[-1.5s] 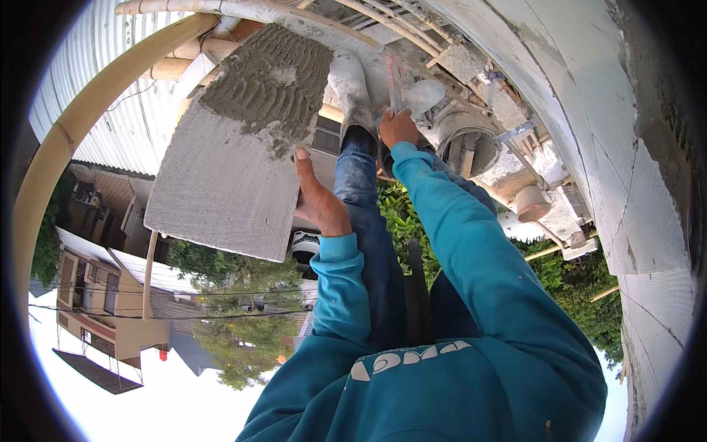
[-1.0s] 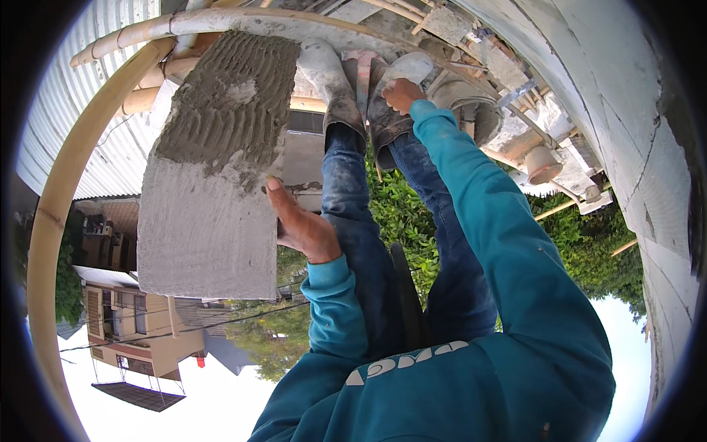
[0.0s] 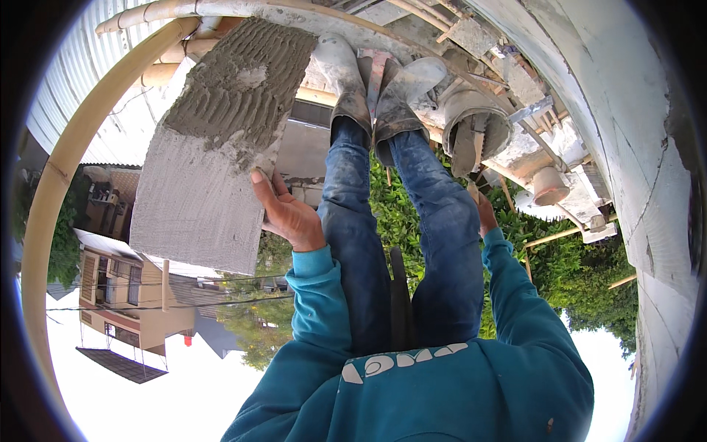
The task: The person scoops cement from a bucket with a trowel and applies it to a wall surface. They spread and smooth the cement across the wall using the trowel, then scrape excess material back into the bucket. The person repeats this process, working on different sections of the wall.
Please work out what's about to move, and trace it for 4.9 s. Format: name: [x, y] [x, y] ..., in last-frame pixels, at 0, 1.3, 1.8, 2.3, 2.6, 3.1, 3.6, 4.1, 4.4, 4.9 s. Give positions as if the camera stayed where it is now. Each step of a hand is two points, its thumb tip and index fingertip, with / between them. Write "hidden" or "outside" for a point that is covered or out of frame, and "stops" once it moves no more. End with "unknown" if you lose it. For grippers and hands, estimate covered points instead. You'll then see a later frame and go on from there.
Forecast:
gray concrete block with mortar: [215, 149] [125, 138] [124, 147] [139, 150] [128, 157] [148, 154] [146, 155] [136, 156] [144, 151] [136, 152]
wooden-handled trowel: [465, 161] [162, 32] [178, 113] [173, 63] [206, 94] [168, 37] hidden [206, 81] [190, 81] [222, 67]
left hand: [256, 179]/[250, 166] [130, 144]/[141, 139] [138, 153]/[146, 149] [144, 158]/[148, 155] [139, 158]/[142, 155] [151, 159]/[153, 157] [149, 158]/[153, 154] [143, 164]/[145, 161] [147, 156]/[152, 155] [149, 167]/[150, 166]
right hand: [465, 193]/[466, 192] [243, 132]/[245, 91] [260, 112]/[260, 75] [252, 102]/[269, 55] [280, 103]/[282, 69] [232, 81]/[257, 43] [213, 79]/[238, 35] [271, 93]/[276, 64] [249, 84]/[254, 47] [277, 81]/[283, 49]

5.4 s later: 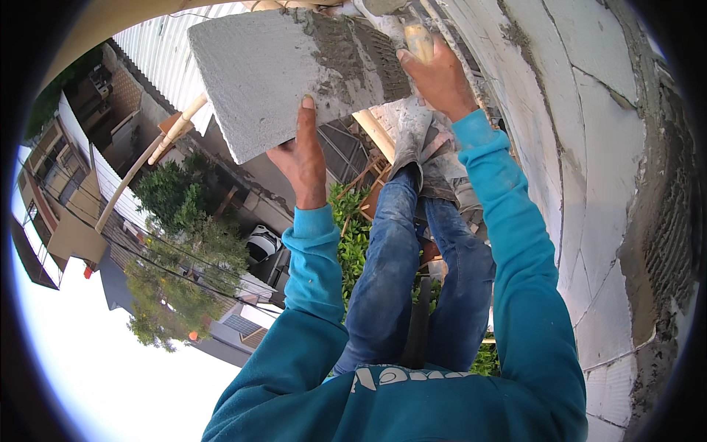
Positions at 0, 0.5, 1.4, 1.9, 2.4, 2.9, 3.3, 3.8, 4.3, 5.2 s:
wooden-handled trowel: [400, 17] [412, 13] [389, 53] [381, 25] [422, 19] [406, 32] [393, 54] [410, 51] [479, 29] [387, 22]
left hand: [311, 102]/[277, 98] [314, 104]/[279, 102] [313, 96]/[290, 93] [313, 101]/[278, 99] [316, 109]/[282, 107] [321, 103]/[285, 100] [319, 102]/[280, 100] [314, 103]/[281, 104] [316, 104]/[280, 102] [322, 100]/[285, 97]
right hand: [404, 56]/[417, 46] [387, 12]/outside [406, 78]/[424, 64] [400, 65]/[416, 53] [399, 31]/[421, 12] [413, 69]/[431, 57] [416, 81]/[432, 69] [427, 100]/[445, 90] [428, 58]/[448, 44] [400, 54]/[420, 39]

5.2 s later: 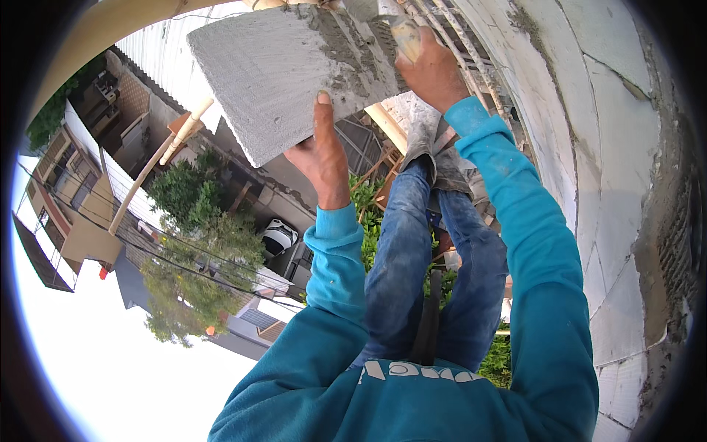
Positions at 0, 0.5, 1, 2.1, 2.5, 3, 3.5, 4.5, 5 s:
wooden-handled trowel: [382, 15] [367, 8] [416, 11] [479, 26] [442, 29] [396, 55] [413, 60] [457, 64] [448, 62]
left hand: [324, 100]/[288, 100] [320, 105]/[281, 105] [320, 105]/[283, 107] [321, 95]/[297, 92] [324, 96]/[293, 93] [317, 97]/[293, 96] [319, 89]/[302, 84] [325, 87]/[304, 84] [324, 88]/[308, 85]
right hand: [399, 47]/[417, 30] [388, 44]/[407, 27] [388, 24]/[410, 5] [415, 81]/[442, 64] [420, 71]/[442, 61] [420, 97]/[443, 90] [426, 114]/[440, 109] [467, 95]/[436, 111] [447, 115]/[446, 110]

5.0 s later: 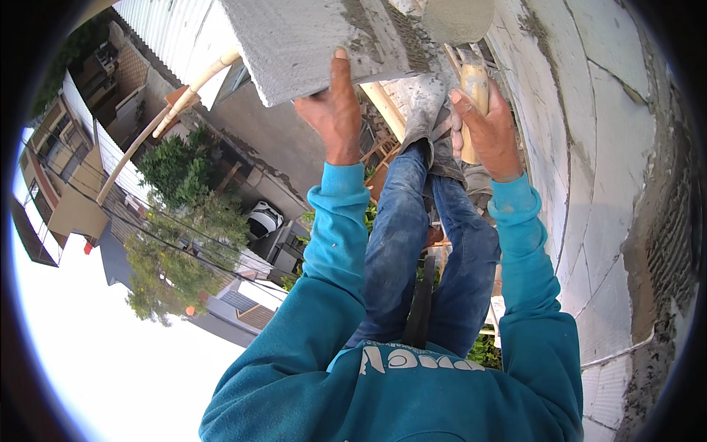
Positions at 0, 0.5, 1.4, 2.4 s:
wooden-handled trowel: [464, 46] [433, 54] [406, 59] [442, 39]
right hand: [457, 93]/[456, 91] [438, 118]/[462, 104] [431, 106]/[452, 93] [443, 100]/[460, 93]

